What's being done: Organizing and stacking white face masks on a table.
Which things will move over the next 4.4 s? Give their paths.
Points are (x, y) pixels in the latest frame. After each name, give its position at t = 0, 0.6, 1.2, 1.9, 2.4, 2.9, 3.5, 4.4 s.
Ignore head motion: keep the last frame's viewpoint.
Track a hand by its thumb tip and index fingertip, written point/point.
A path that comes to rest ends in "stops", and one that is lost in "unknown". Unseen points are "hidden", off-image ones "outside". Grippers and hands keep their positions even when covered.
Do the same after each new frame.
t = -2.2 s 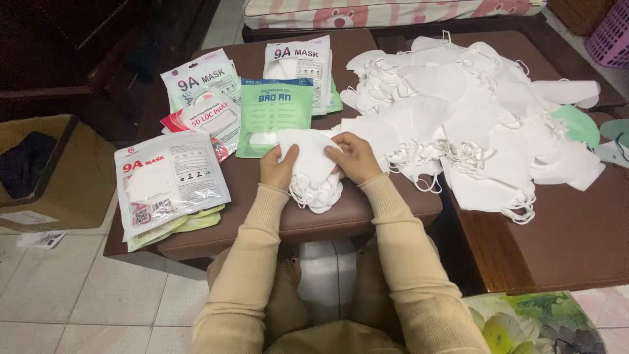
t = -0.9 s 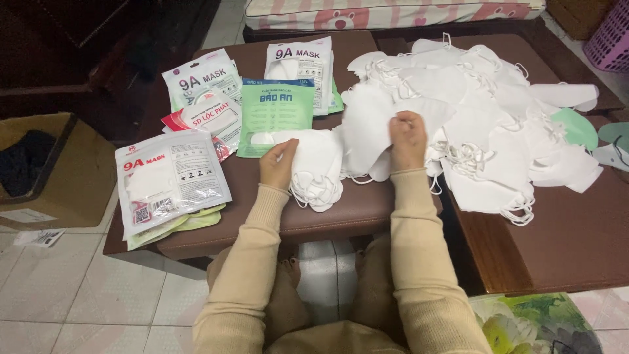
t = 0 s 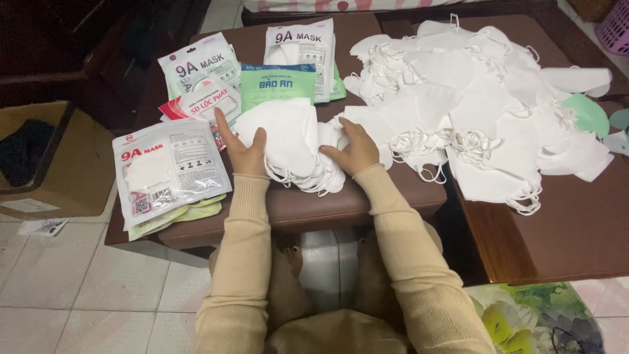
stack of white face masks: (285, 138) (290, 140) (283, 136) (286, 137) (281, 134) (284, 138) (308, 161) (291, 145)
white face mask: hidden (331, 154) (340, 114) (286, 131) hidden hidden hidden hidden
white face mask: hidden hidden hidden hidden (324, 151) (342, 114) (308, 147) hidden
left hand: (261, 131)/(212, 111) (265, 132)/(266, 122) (254, 133)/(254, 122) (259, 124)/(258, 123) (256, 127)/(233, 112) (264, 131)/(265, 119) (287, 133)/(287, 127) (261, 123)/(265, 129)
right hand: (322, 149)/(341, 121) (327, 152)/(326, 138) (364, 124)/(366, 125) (333, 136)/(337, 127) (325, 152)/(325, 146) (361, 117)/(365, 111) (329, 134)/(330, 127) (380, 108)/(383, 101)

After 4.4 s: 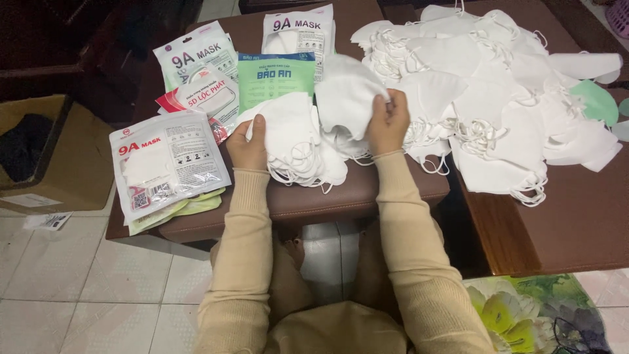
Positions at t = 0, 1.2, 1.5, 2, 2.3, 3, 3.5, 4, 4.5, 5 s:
stack of white face masks: (288, 138) (301, 148) (306, 146) (289, 128) (293, 132) (306, 154) (306, 151) (306, 153) (307, 139) (308, 139)
white face mask: (348, 96) (313, 131) (308, 132) (289, 120) hidden hidden hidden hidden hidden hidden
white face mask: hidden hidden hidden hidden (336, 146) (319, 123) (311, 134) (325, 120) (307, 135) hidden
white face mask: hidden hidden hidden hidden hidden hidden hidden hidden (360, 126) (368, 94)
left hand: (257, 115)/(261, 122) (266, 114)/(277, 121) (283, 122)/(279, 120) (260, 118)/(258, 113) (267, 129)/(279, 128) (284, 123)/(286, 118) (288, 125)/(288, 122) (284, 128)/(288, 114) (282, 125)/(276, 116) (282, 129)/(284, 118)
right hand: (380, 97)/(382, 90) (349, 110)/(350, 107) (342, 112)/(343, 112) (326, 139)/(338, 120) (341, 125)/(344, 123) (354, 104)/(356, 94) (344, 110)/(345, 109) (367, 104)/(369, 103) (370, 114)/(385, 102) (405, 91)/(409, 88)

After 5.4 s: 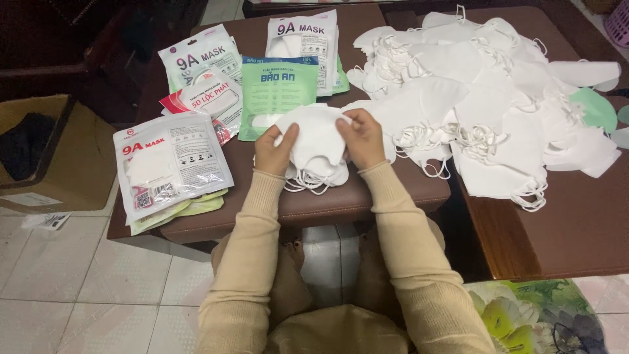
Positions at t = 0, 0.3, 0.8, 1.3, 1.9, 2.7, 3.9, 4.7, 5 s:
stack of white face masks: (312, 152) (289, 133) (280, 127) (280, 130) (304, 156) (267, 119) (277, 122) (291, 135) (295, 149)
white face mask: (313, 135) (289, 125) hidden hidden hidden hidden hidden hidden hidden
white face mask: hidden hidden (324, 141) (350, 123) (321, 114) (263, 102) hidden hidden hidden
white face mask: hidden hidden hidden hidden hidden hidden (331, 129) (338, 117) (314, 114)
left hand: (297, 126)/(293, 124) (267, 123)/(243, 105) (251, 122)/(249, 115) (254, 121)/(252, 113) (280, 112)/(293, 121) (231, 119)/(235, 122) (246, 122)/(244, 114) (262, 116)/(262, 115) (261, 111)/(271, 119)
right hand: (340, 119)/(341, 116) (339, 122)/(346, 115) (330, 143)/(329, 136) (368, 105)/(369, 104) (346, 121)/(339, 108) (316, 155)/(320, 148) (342, 132)/(356, 125) (348, 114)/(346, 114) (346, 122)/(342, 119)

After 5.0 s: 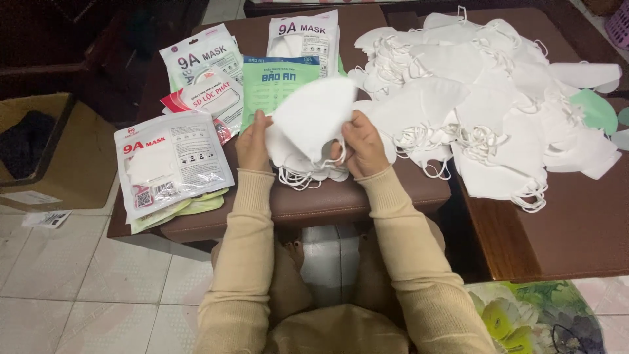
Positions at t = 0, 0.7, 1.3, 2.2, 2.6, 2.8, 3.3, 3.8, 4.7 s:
stack of white face masks: (295, 149) (292, 135) (295, 142) (288, 132) (295, 143) (299, 141) (270, 119) (277, 126) (270, 120)
white face mask: (314, 115) (292, 127) hidden hidden hidden hidden hidden hidden hidden
white face mask: hidden (336, 135) (329, 104) (288, 124) hidden hidden hidden hidden hidden
white face mask: hidden hidden hidden (340, 112) (315, 118) (302, 125) (268, 107) hidden hidden
white face mask: hidden hidden hidden hidden hidden hidden (322, 141) (348, 88) (270, 109)
left hand: (261, 112)/(272, 120) (264, 125)/(253, 109) (267, 118)/(269, 119) (258, 120)/(258, 121) (267, 115)/(271, 122) (276, 124)/(271, 125) (237, 118)/(236, 119) (249, 120)/(246, 120) (239, 120)/(236, 117)
right hand: (346, 122)/(343, 120) (335, 142)/(350, 122) (349, 115)/(356, 113) (357, 114)/(363, 112) (344, 118)/(346, 117) (333, 119)/(334, 117) (319, 151)/(328, 136) (366, 107)/(371, 106) (322, 147)/(327, 140)

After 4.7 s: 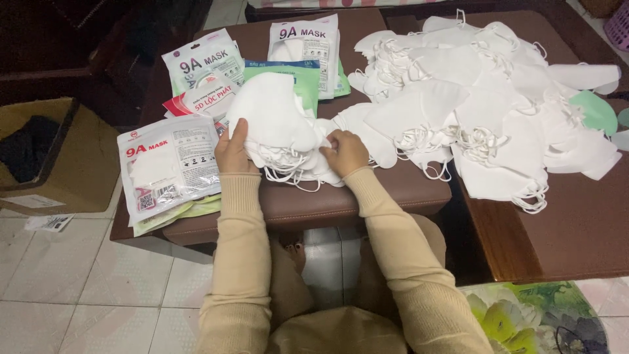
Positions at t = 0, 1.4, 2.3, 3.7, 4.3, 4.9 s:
stack of white face masks: (272, 122) (294, 146) (272, 123) (299, 142) (303, 142) (305, 144)
white face mask: (324, 146) (297, 121) (268, 109) hidden hidden hidden
white face mask: hidden hidden (323, 141) (307, 127) (303, 136) hidden
left hand: (241, 122)/(239, 119) (273, 120)/(275, 127) (244, 122)/(242, 121) (277, 124)/(280, 124) (289, 142)/(297, 136) (287, 139)/(291, 130)
right hand: (324, 149)/(329, 142) (326, 131)/(330, 131) (316, 160)/(326, 142) (334, 132)/(339, 127) (352, 144)/(362, 128) (354, 145)/(360, 134)

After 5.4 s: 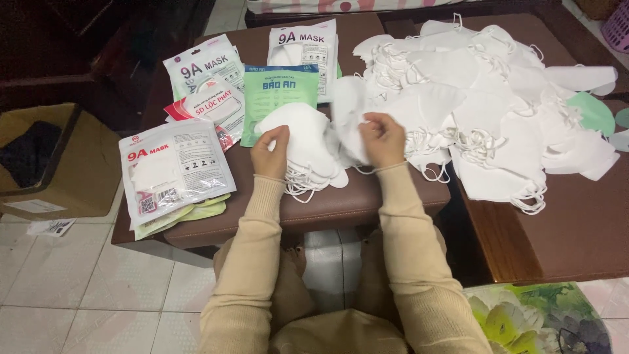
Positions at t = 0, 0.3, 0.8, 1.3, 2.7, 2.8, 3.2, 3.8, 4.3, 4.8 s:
stack of white face masks: (304, 145) (303, 153) (267, 133) (270, 133) (300, 163) (301, 157) (307, 152) (304, 166) (310, 159) (304, 165)
white face mask: (350, 118) (304, 143) (267, 128) hidden hidden hidden hidden hidden hidden hidden
white face mask: hidden hidden hidden hidden hidden hidden (353, 130) (307, 145) (310, 149) hidden
white face mask: hidden hidden hidden hidden hidden hidden hidden hidden (354, 133) (307, 145)
left hand: (287, 132)/(285, 128) (293, 137)/(289, 136) (248, 133)/(236, 116) (252, 134)/(250, 122) (278, 127)/(284, 133) (282, 133)/(284, 135) (284, 140)/(283, 132) (281, 130)/(289, 137) (282, 140)/(282, 147) (277, 133)/(284, 141)
right hand: (363, 128)/(367, 118) (322, 147)/(323, 137) (304, 165)/(329, 126) (307, 157)/(328, 122) (313, 146)/(313, 140) (302, 158)/(306, 147) (358, 134)/(366, 117) (308, 151)/(308, 149) (361, 138)/(365, 122) (322, 147)/(318, 140)

